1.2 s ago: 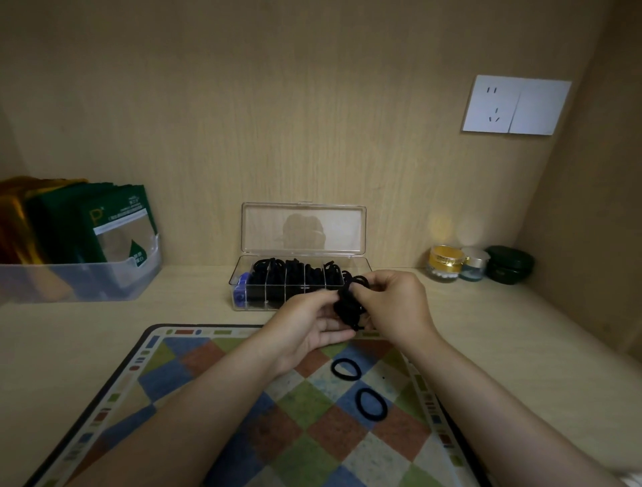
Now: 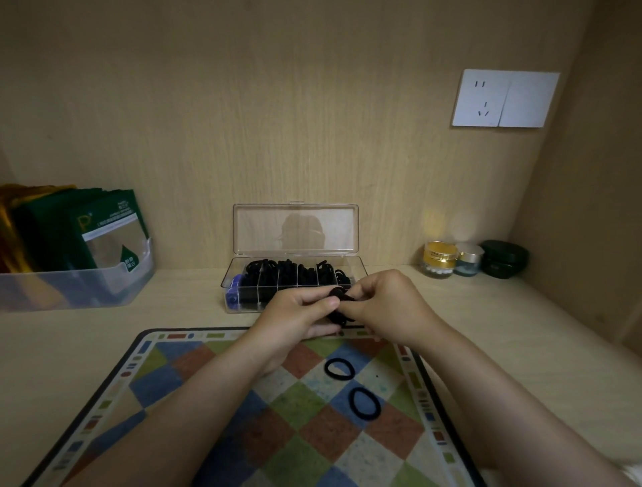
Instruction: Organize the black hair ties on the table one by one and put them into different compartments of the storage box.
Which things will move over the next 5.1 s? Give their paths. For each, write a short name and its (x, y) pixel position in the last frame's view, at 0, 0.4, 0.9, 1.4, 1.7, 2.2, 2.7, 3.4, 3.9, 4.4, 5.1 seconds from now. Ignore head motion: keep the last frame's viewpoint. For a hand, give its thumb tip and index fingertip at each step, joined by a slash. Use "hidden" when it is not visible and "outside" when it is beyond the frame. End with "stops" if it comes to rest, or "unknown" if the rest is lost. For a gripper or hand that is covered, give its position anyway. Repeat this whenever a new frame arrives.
bunch of black hair ties: (339, 305) (337, 315) (334, 316) (329, 314) (318, 319) (327, 322) (339, 321) (344, 301) (367, 257) (357, 269) (357, 276)
black hair tie: (339, 369) (339, 369) (339, 369) (339, 369) (339, 370) (372, 399) hidden hidden hidden hidden hidden
left hand: (337, 301)/(345, 290) (333, 311)/(342, 299) (334, 307)/(340, 301) (329, 312)/(329, 297) (317, 316)/(324, 301) (326, 320)/(334, 303) (340, 313)/(343, 297) (340, 300)/(340, 283) (353, 240)/(359, 240) (335, 265)/(348, 250) (341, 268)/(352, 252)
right hand: (336, 302)/(343, 311) (335, 313)/(345, 311) (335, 301)/(338, 305) (332, 308)/(338, 309) (333, 371)/(326, 360) (356, 397)/(342, 387) (338, 306)/(339, 307) (345, 299)/(341, 290) (364, 253)/(368, 262) (356, 264)/(364, 268) (356, 263)/(354, 257)

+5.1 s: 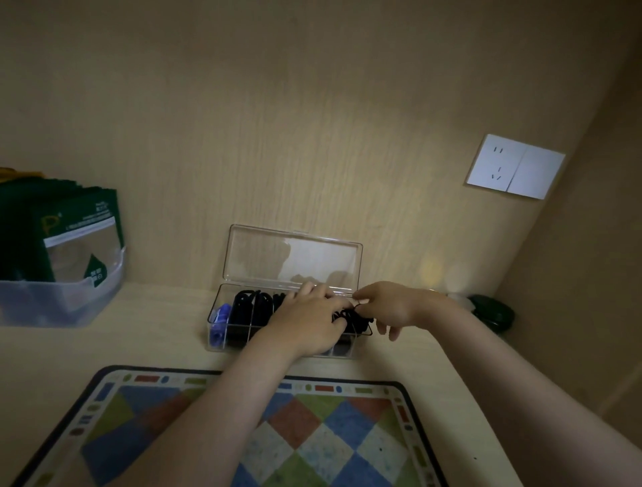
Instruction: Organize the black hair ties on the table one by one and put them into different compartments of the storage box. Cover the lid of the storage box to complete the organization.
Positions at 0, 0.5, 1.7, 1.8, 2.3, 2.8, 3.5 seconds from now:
clear plastic storage box with hinged lid: (288, 306) (288, 306) (288, 306) (291, 308) (292, 317) (292, 325) (288, 313)
left hand: (345, 313)/(355, 296) (348, 317)/(359, 301) (236, 251)/(210, 231) (244, 252)/(224, 236) (227, 284)/(238, 263) (235, 327)/(246, 285) (230, 310)/(233, 282)
right hand: (359, 309)/(354, 299) (362, 319)/(356, 327) (358, 268)/(367, 247) (356, 266)/(366, 243) (372, 299)/(370, 288) (363, 345)/(354, 304) (352, 329)/(344, 294)

